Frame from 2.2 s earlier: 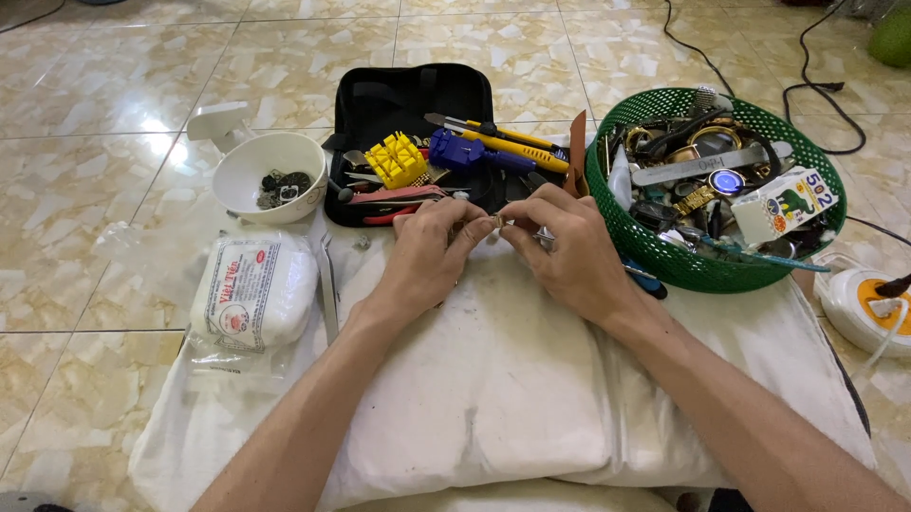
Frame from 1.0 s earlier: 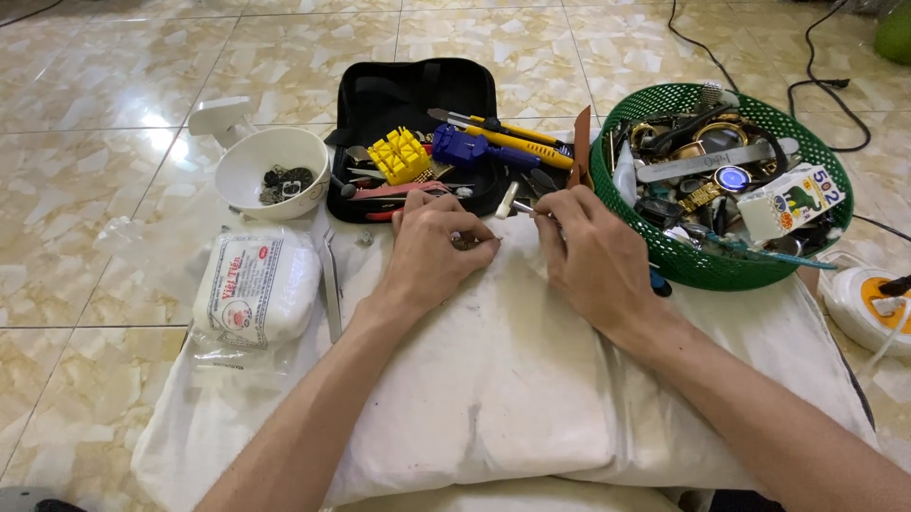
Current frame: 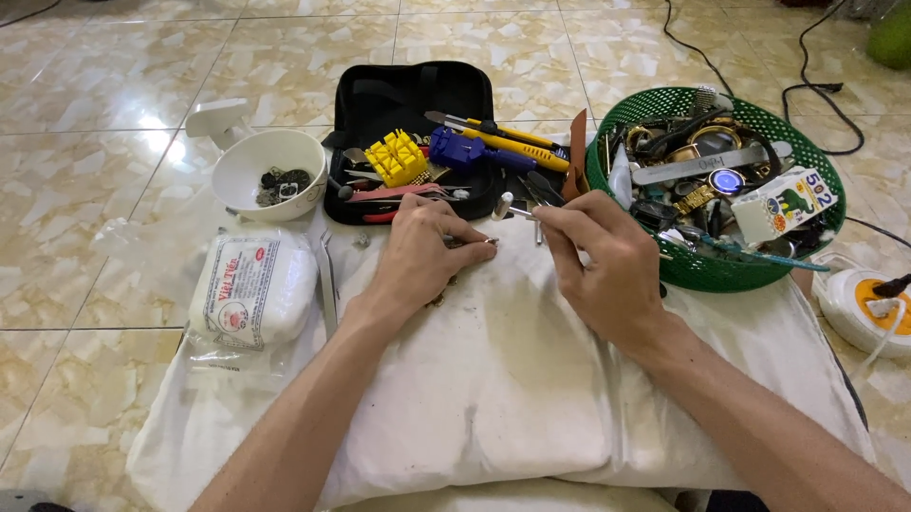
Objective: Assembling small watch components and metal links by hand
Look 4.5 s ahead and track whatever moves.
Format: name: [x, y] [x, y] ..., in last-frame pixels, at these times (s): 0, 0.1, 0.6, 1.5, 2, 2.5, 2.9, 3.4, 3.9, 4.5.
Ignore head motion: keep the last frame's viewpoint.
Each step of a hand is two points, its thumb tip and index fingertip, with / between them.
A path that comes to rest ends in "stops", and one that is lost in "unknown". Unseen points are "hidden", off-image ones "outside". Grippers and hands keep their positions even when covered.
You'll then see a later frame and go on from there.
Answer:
small watchmaker's hammer: [524, 213] [515, 234] [525, 213] [522, 218] [512, 239] [524, 211] [525, 212] [517, 227] [512, 239] [512, 239]

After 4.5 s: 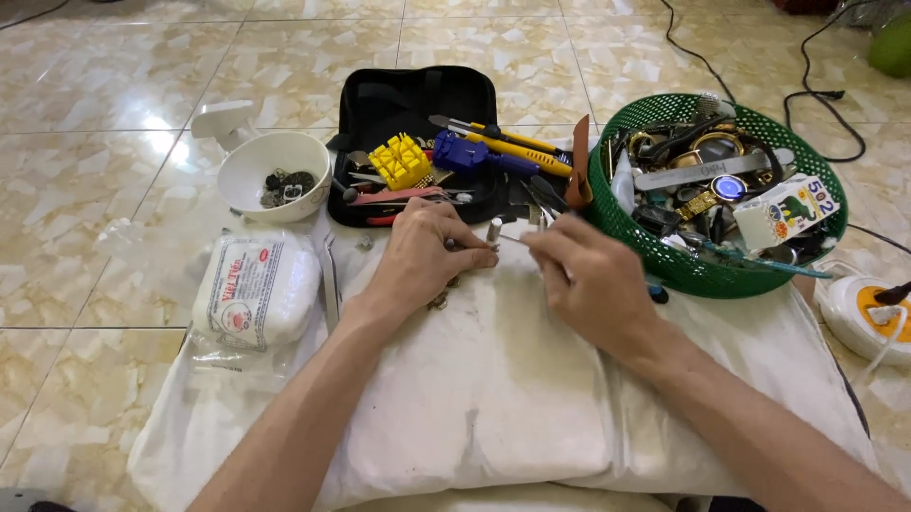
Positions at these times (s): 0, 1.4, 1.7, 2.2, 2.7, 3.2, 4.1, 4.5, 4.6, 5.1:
small watchmaker's hammer: [515, 239] [527, 217] [518, 238] [530, 222] [528, 229] [523, 233] [542, 248] hidden hidden hidden
gold metal link watch band: [458, 249] [460, 246] [458, 248] [461, 246] [459, 236] [460, 231] [483, 227] [485, 231] [485, 230] [469, 236]
left hand: [493, 256]/[489, 247] [492, 257]/[486, 245] [492, 257]/[486, 247] [492, 255]/[486, 246] [486, 223]/[489, 230] [480, 210]/[484, 230] [486, 208]/[489, 229] [492, 214]/[487, 229] [490, 211]/[488, 227] [497, 232]/[497, 229]
right hand: [542, 237]/[527, 234] [549, 228]/[530, 226] [545, 236]/[532, 238] [549, 236]/[537, 236] [544, 235]/[537, 232] [539, 240]/[529, 235] [501, 228]/[494, 215] [506, 241]/[501, 228] [507, 239]/[499, 227] [513, 234]/[504, 226]

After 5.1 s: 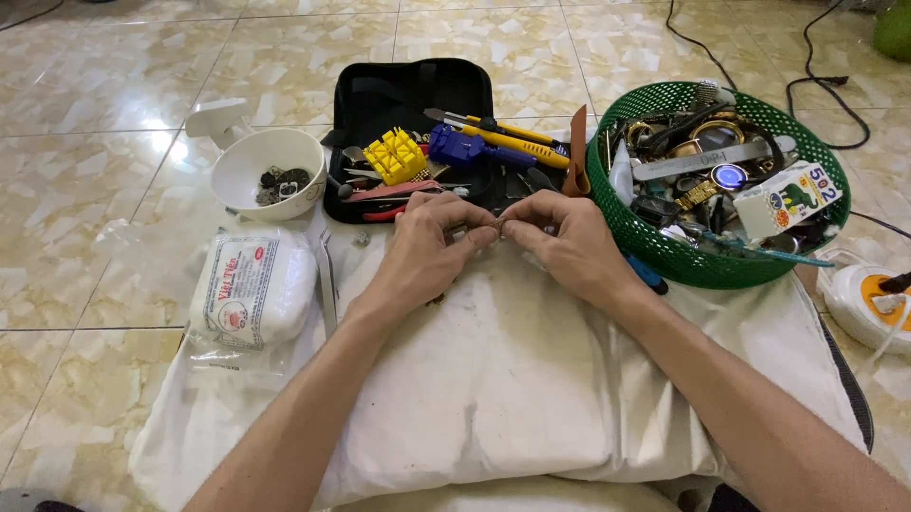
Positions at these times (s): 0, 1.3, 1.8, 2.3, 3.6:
right hand: [511, 230]/[501, 223] [525, 223]/[518, 219] [549, 232]/[556, 233] [559, 233]/[543, 223] [563, 228]/[546, 218]

